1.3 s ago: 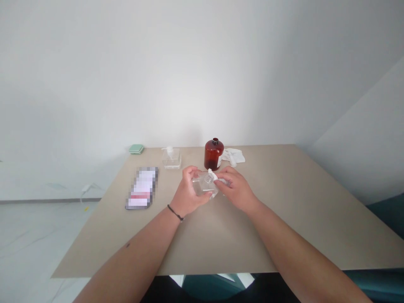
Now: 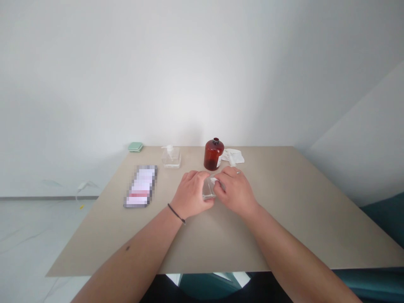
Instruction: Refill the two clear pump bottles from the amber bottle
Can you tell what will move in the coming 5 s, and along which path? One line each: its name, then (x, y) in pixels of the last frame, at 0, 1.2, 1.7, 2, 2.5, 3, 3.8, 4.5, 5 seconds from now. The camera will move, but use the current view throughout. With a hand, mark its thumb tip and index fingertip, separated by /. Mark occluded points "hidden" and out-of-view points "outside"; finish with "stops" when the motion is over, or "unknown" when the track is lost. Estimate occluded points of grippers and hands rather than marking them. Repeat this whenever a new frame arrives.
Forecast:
black screw cap: hidden (229, 172) (223, 172) (216, 178) (216, 180) (216, 178) (212, 179) stops
crumpled white tissue: (218, 183) (258, 177) stops
left hand: (209, 195)/(211, 177) (208, 193)/(197, 169) (212, 196)/(200, 171) (212, 197)/(202, 171) (213, 198)/(202, 171) (213, 197)/(202, 171) (210, 195)/(214, 178) (211, 196)/(212, 175) (211, 195)/(206, 171)
right hand: (218, 181)/(215, 184) (226, 172)/(225, 169) (220, 174)/(224, 173) (215, 181)/(211, 173) (215, 183)/(206, 173) (210, 182)/(206, 171) (213, 179)/(207, 172) (208, 183)/(210, 173) (212, 178)/(210, 172)

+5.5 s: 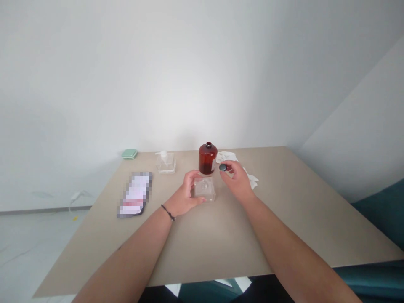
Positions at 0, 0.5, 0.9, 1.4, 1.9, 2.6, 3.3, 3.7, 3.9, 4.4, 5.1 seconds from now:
black screw cap: (223, 167) (225, 176) stops
white pump head: (225, 162) (225, 162) (224, 163) (215, 166) (202, 177) (205, 180) stops
left hand: (207, 200)/(200, 174) (207, 200)/(200, 174) (207, 200)/(200, 174) (207, 199)/(200, 173) (207, 201)/(200, 172) (205, 199)/(207, 176) stops
right hand: (219, 171)/(218, 165) (228, 172)/(226, 169) (231, 163)/(225, 164) (219, 167)/(216, 163) (201, 184)/(201, 180) (203, 184)/(201, 177) (205, 183)/(202, 176) (207, 182)/(203, 177) (205, 185)/(203, 176) (205, 183)/(201, 178) (205, 183)/(200, 178)

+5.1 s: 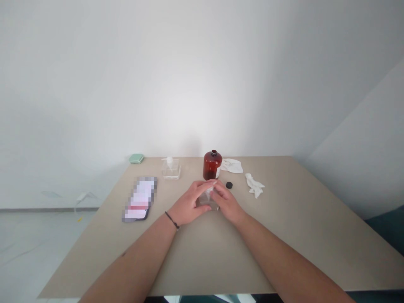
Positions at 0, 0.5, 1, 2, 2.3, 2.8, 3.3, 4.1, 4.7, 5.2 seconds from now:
left hand: (209, 207)/(214, 183) (209, 207)/(214, 183) (209, 207)/(214, 183) (209, 207)/(214, 183) (209, 207)/(215, 183) (208, 207)/(215, 183) (208, 208)/(214, 184) (210, 203)/(214, 180) (210, 201)/(213, 179) (210, 201)/(205, 175)

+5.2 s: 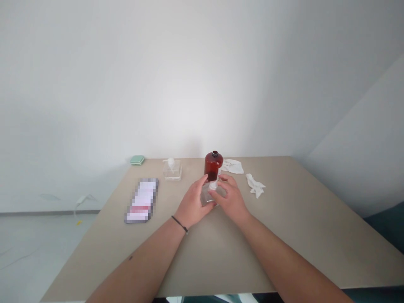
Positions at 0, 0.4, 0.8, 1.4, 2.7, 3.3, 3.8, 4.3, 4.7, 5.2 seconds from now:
clear square bottle: (210, 194) (214, 185) (200, 176) (186, 167) (188, 171) stops
amber bottle: (213, 167) (213, 167) (213, 167) (213, 167) (213, 167) (213, 167) (215, 169) (203, 189) (203, 190) (209, 196)
white pump head: (213, 185) (217, 169) (202, 162) (187, 154) (187, 162) stops
crumpled white tissue: (255, 186) (255, 186) (255, 186) (255, 186) (255, 186) (255, 186) (255, 186) (255, 186) (251, 180) (228, 191)
left hand: (213, 202)/(207, 176) (216, 208)/(199, 172) (219, 226)/(222, 214) (223, 237)/(224, 228) (219, 234)/(219, 230) (210, 203)/(210, 206) (205, 195)/(204, 188) (208, 197)/(196, 176) (207, 199)/(198, 176) (211, 208)/(209, 182)
right hand: (210, 190)/(210, 185) (211, 173)/(216, 174) unknown

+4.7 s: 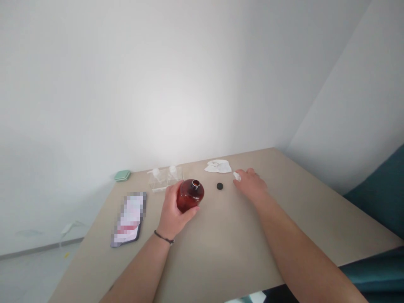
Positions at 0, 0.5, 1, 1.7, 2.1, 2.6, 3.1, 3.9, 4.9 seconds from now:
amber bottle: (190, 195) (197, 200) (194, 199) (186, 193) (185, 194) (187, 211) (177, 234) (184, 208) (191, 201)
black screw cap: (220, 186) (220, 186) (220, 186) (220, 186) (220, 186) (220, 186) (220, 186) (220, 186) (206, 191)
crumpled white tissue: (238, 177) (213, 192) (204, 186) (195, 178) (195, 178) (195, 184) (191, 195) (233, 168) (234, 171)
left hand: (196, 204)/(184, 182) (201, 212)/(195, 185) (199, 208)/(193, 185) (191, 199)/(181, 179) (193, 201)/(181, 180) (187, 212)/(192, 189) (165, 209)/(193, 222) (170, 195)/(187, 195) (198, 212)/(192, 185)
right hand: (233, 176)/(234, 173) (212, 187)/(207, 188) (209, 193)/(199, 192) (199, 201)/(190, 185) (201, 204)/(193, 188) (206, 214)/(196, 194) (209, 230)/(192, 206) (228, 176)/(226, 171) (208, 193)/(200, 187)

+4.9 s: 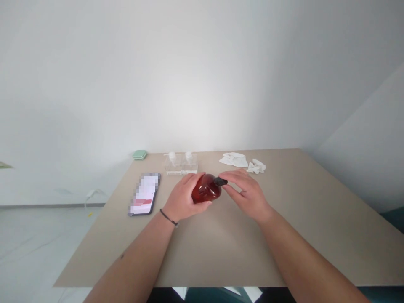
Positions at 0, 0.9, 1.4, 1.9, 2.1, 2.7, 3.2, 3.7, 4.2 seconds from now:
amber bottle: (205, 189) (209, 191) (209, 191) (210, 191) (211, 192) (214, 192) (200, 187) (205, 191) (213, 204)
black screw cap: (222, 182) (227, 186) (225, 185) (225, 186) (226, 185) (229, 185) (197, 161) (206, 164) (218, 175)
crumpled white tissue: (256, 167) (256, 167) (256, 167) (256, 167) (256, 167) (256, 167) (250, 165) (213, 166) (213, 170)
flat white wipe: (234, 159) (234, 159) (234, 159) (234, 159) (234, 159) (234, 159) (234, 159) (223, 162) (223, 161)
left hand: (210, 202)/(207, 174) (213, 203)/(212, 177) (213, 203)/(212, 176) (214, 203)/(212, 177) (215, 203)/(213, 177) (216, 201)/(213, 177) (194, 177)/(198, 173) (203, 181)/(206, 174) (216, 204)/(216, 178)
right hand: (224, 185)/(216, 177) (230, 181)/(225, 182) (232, 181)/(229, 185) (226, 183)/(224, 185) (223, 185)/(229, 188) (232, 171)/(232, 183) (250, 166)/(245, 161) (216, 183)/(208, 170) (229, 175)/(215, 170)

